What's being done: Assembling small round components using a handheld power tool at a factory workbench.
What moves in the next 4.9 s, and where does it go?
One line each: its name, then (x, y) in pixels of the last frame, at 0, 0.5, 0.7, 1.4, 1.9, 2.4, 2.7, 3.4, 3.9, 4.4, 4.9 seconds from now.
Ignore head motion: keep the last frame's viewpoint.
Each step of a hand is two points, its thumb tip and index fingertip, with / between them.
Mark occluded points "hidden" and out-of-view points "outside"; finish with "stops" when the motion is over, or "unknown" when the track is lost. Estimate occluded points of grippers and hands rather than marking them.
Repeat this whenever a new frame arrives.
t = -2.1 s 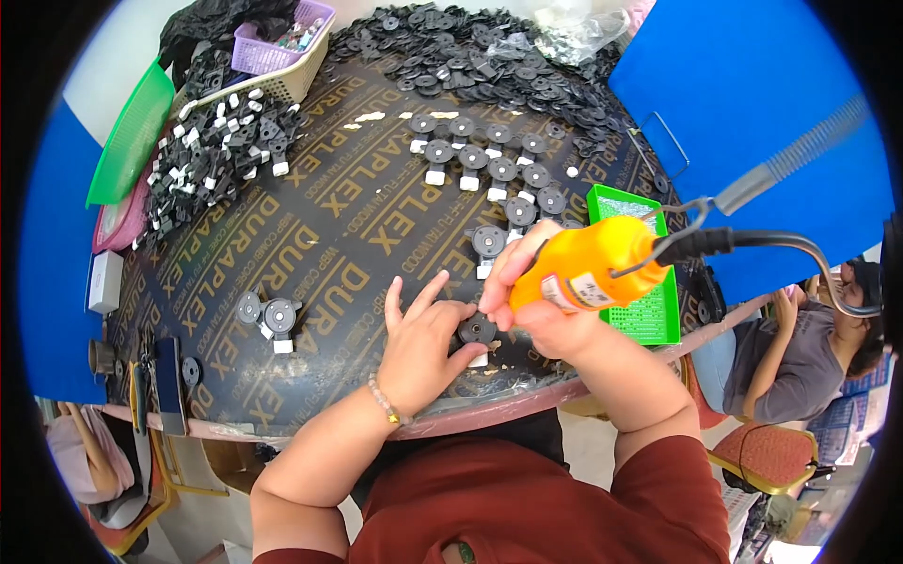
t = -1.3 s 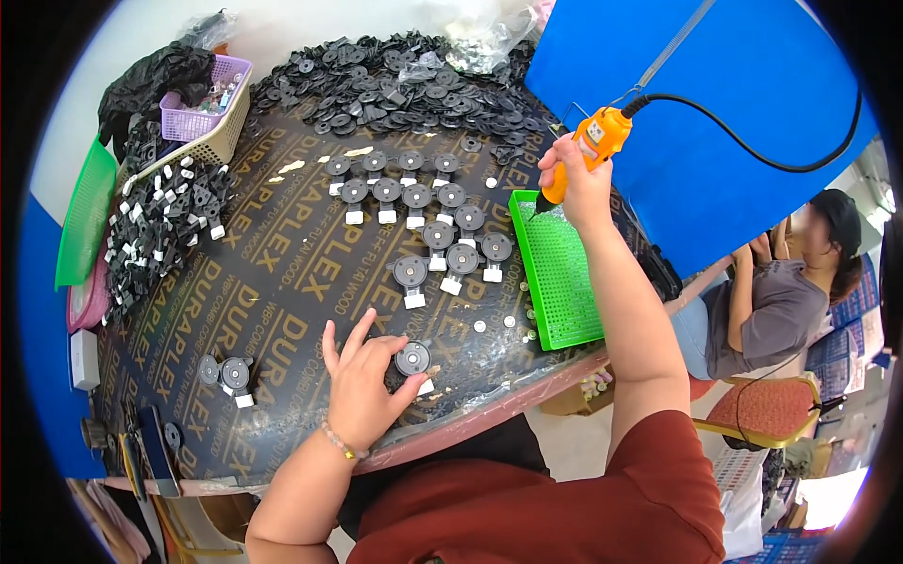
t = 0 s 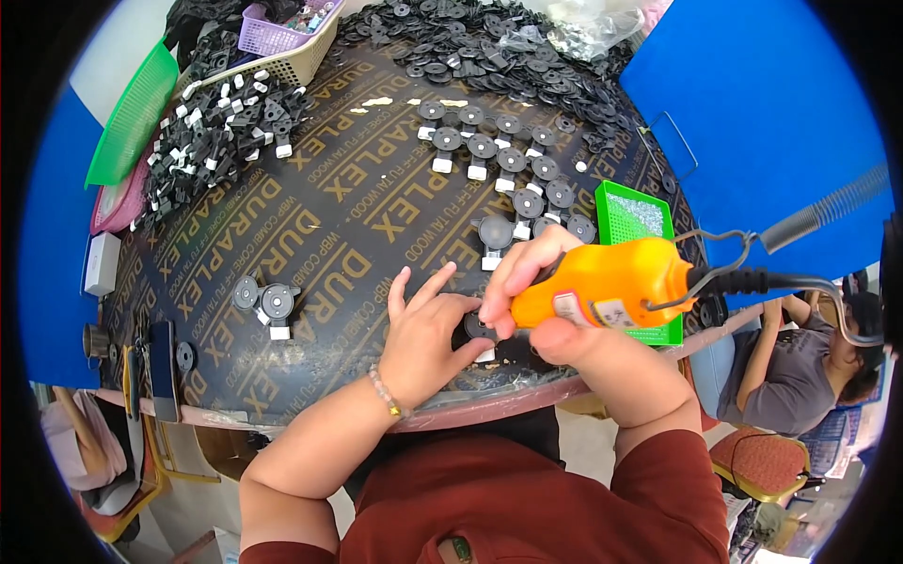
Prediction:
orange electric screwdriver: (600, 288) (702, 172) (688, 160) (731, 225) (624, 283) (650, 275) (732, 282) (704, 171) (694, 172) (731, 187) (618, 241)
black round component with white tab: (478, 326) (480, 323) (479, 323) (480, 325) (486, 326) (442, 330) (290, 333) stops
black round component with white tab: (446, 140) (446, 140) (446, 140) (446, 140) (446, 140) (446, 140) (446, 140) (429, 185) (463, 324) (466, 322) (474, 318)
left hand: (485, 345)/(477, 309) (486, 343)/(471, 309) (479, 343)/(471, 311) (478, 347)/(476, 306) (483, 346)/(483, 310) (449, 344)/(439, 308) (310, 274)/(290, 232) (429, 202)/(430, 171) (455, 345)/(465, 305) (468, 349)/(463, 303) (476, 341)/(472, 299)
right hand: (546, 337)/(518, 272) (672, 153)/(668, 152) (667, 141)/(662, 149) (744, 230)/(705, 194) (566, 329)/(555, 278) (653, 308)/(594, 258) (752, 292)/(710, 255) (685, 150)/(680, 156) (676, 153)/(669, 161) (720, 165)/(709, 164) (588, 272)/(555, 223)

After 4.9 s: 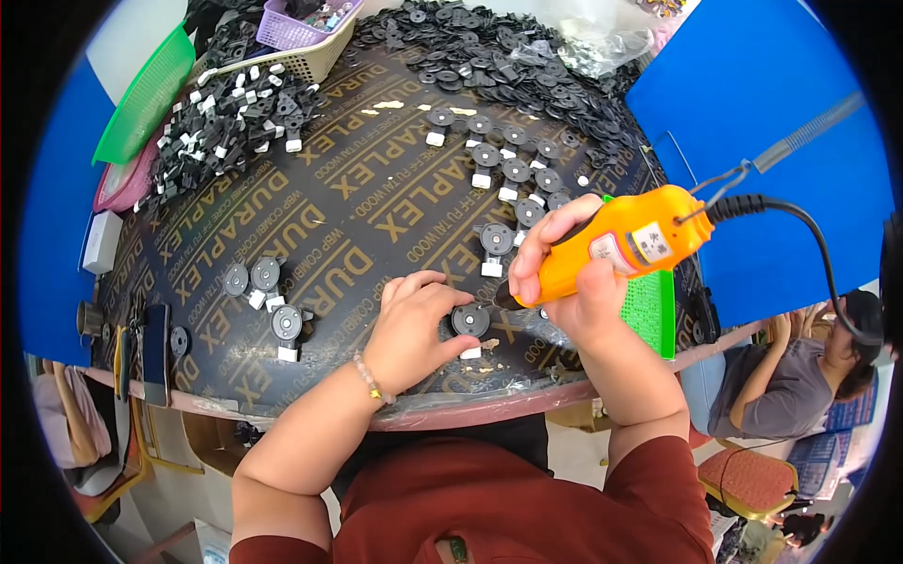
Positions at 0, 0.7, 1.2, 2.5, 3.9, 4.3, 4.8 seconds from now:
orange electric screwdriver: (615, 247) (608, 268) (695, 188) (611, 263) (698, 201) (701, 203) (725, 261)
right hand: (585, 273)/(555, 227) (565, 305)/(541, 254) (679, 166)/(675, 174) (573, 293)/(543, 244) (684, 179)/(677, 187) (686, 182)/(682, 187) (743, 266)/(697, 231)

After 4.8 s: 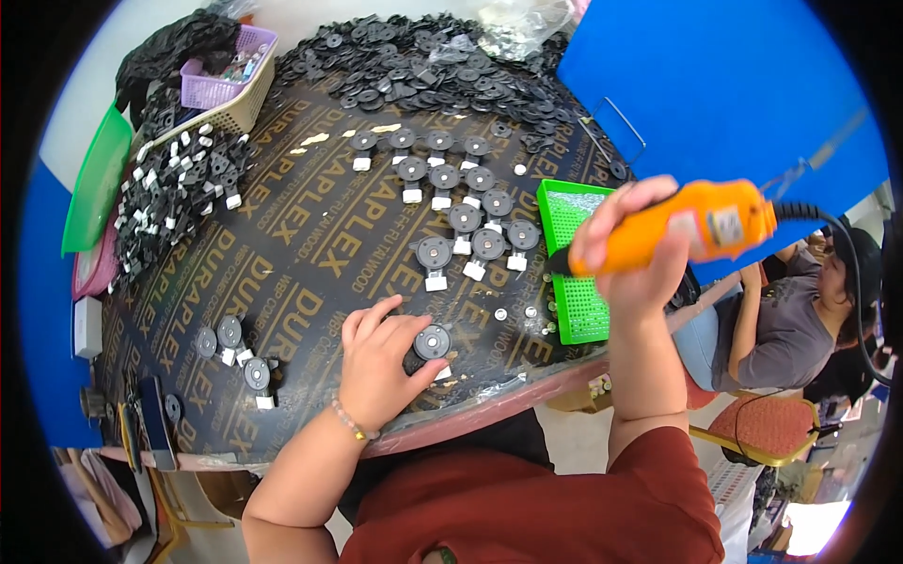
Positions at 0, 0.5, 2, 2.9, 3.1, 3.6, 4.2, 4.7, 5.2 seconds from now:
orange electric screwdriver: (670, 228) (555, 302) (674, 302) (667, 203) (671, 207) (711, 248) (546, 237) (491, 273) (451, 265)
black round component with white tab: (430, 343) (431, 344) hidden hidden hidden hidden (220, 411) stops
black round component with white tab: (363, 141) (363, 141) (360, 143) (384, 344) (391, 341) stops
left hand: (437, 363)/(424, 323) (441, 363)/(430, 323) (356, 178)/(346, 154) (390, 374)/(386, 326) (374, 288)/(366, 252) (349, 155)/(342, 157) (360, 316)/(357, 302) (395, 364)/(383, 354) (398, 363)/(385, 357)
right hand: (692, 231)/(633, 202) (498, 355)/(484, 295) (681, 332)/(637, 280) (639, 192)/(642, 187) (650, 196)/(649, 190) (724, 255)/(696, 219) (519, 279)/(475, 233) (450, 318)/(427, 263) (392, 331)/(387, 278)

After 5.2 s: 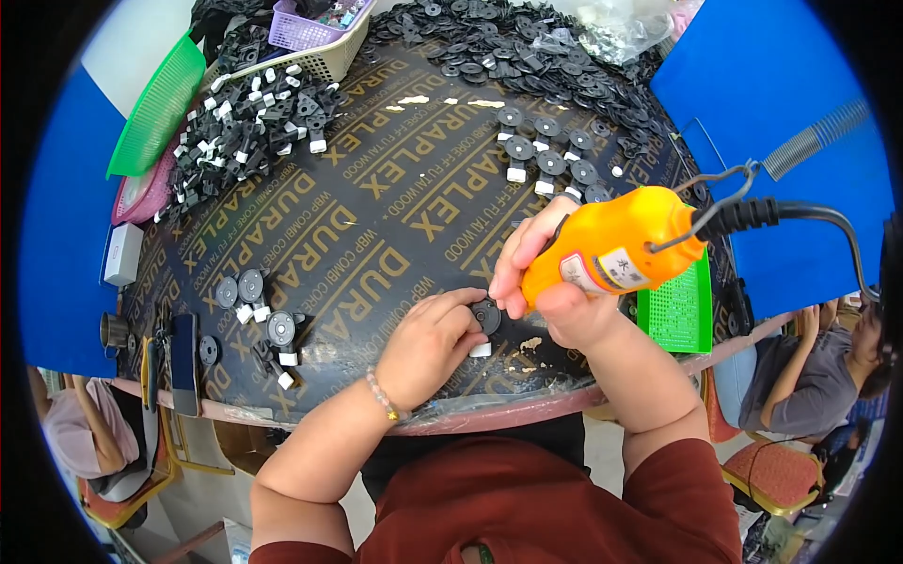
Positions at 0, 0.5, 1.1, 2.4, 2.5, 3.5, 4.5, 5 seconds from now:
orange electric screwdriver: (610, 248) (680, 304) (668, 326) (644, 302) (644, 305) (606, 266) (755, 234) (754, 240)
black round component with white tab: (483, 317) (481, 316) (485, 319) (481, 316) (481, 315) (480, 316) (505, 321) (507, 324)
left hand: (478, 341)/(467, 333) (472, 327)/(472, 317) (478, 333)/(496, 307) (469, 328)/(469, 303) (467, 328)/(469, 307) (482, 339)/(473, 297) (507, 342)/(499, 305) (505, 346)/(499, 304)
right hand: (550, 304)/(526, 249) (722, 359)/(643, 275) (707, 392)/(626, 304) (663, 363)/(588, 277) (668, 367)/(592, 282) (553, 305)/(524, 254) (742, 212)/(737, 214) (743, 219)/(739, 219)

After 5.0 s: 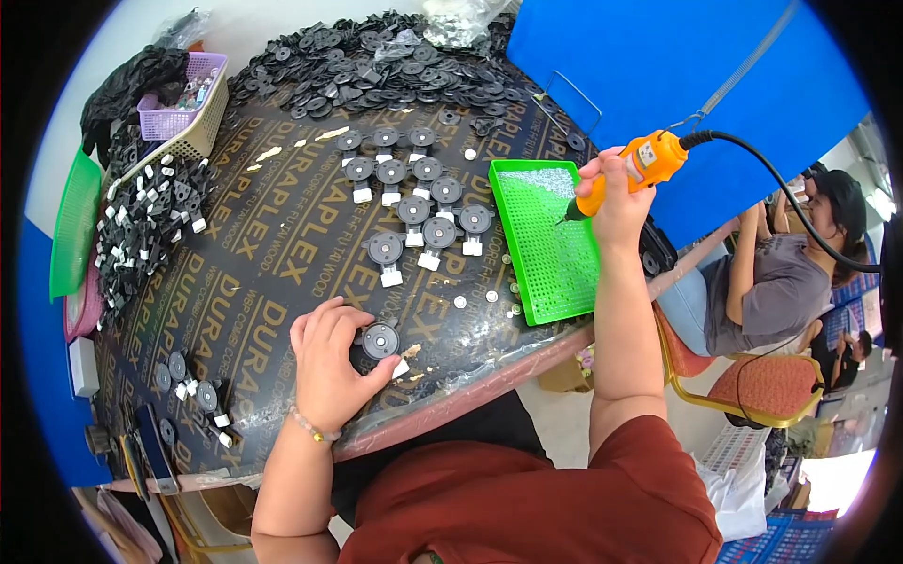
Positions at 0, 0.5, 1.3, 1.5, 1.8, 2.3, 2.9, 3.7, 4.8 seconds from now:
orange electric screwdriver: (629, 172) (597, 244) (440, 304) (450, 294) (676, 238) (647, 194) (649, 196) (438, 266) (415, 238)
black round component with white tab: (380, 341) (381, 341) (386, 339) (382, 345) (236, 391) stops
black round component with white tab: (385, 250) (385, 250) (385, 250) (385, 250) (385, 250) (389, 251) (375, 342) stops
left hand: (389, 361)/(367, 325) (393, 359)/(374, 326) (400, 356)/(379, 324) (395, 359)/(373, 333) (253, 391)/(225, 362) (400, 258)/(399, 240) (398, 365)/(375, 316) (394, 356)/(375, 323) (395, 356)/(377, 323)
right hand: (608, 155)/(605, 156) (631, 246)/(555, 215) (388, 364)/(383, 301) (402, 336)/(394, 288) (703, 239)/(655, 205) (627, 180)/(625, 174) (634, 184)/(629, 175) (404, 316)/(389, 254) (382, 299)/(364, 254)

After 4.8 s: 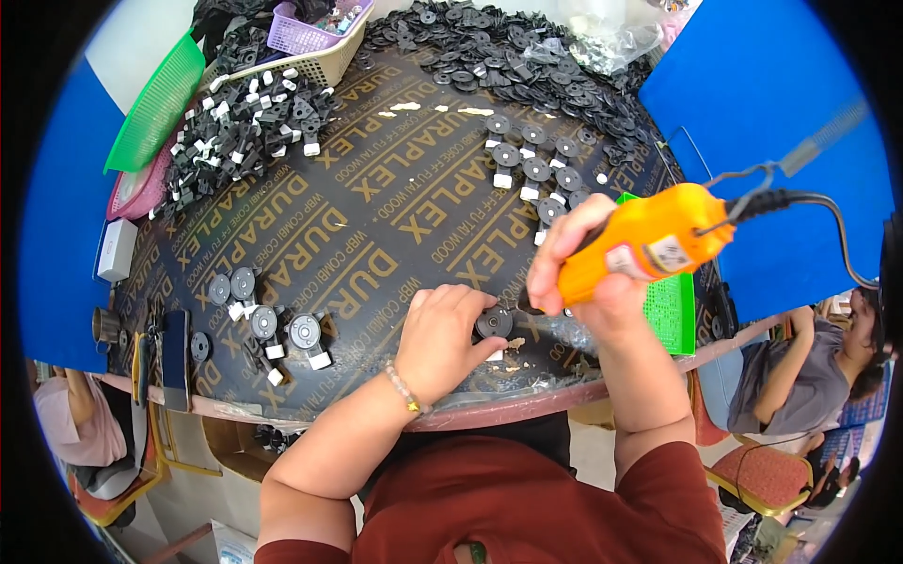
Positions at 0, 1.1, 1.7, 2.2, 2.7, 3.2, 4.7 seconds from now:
orange electric screwdriver: (638, 247) (670, 291) (668, 294) (640, 281) (626, 282) (622, 258) (638, 296)
left hand: (497, 343)/(491, 306) (492, 327)/(494, 313) (489, 322)/(494, 310) (480, 331)/(479, 316) (488, 339)/(478, 335) (484, 343)/(476, 338) (491, 342)/(496, 299)
right hand: (605, 288)/(566, 241) (711, 341)/(636, 270) (714, 350)/(640, 273) (658, 321)/(590, 258) (626, 320)/(569, 261) (610, 280)/(554, 248) (651, 348)/(580, 277)

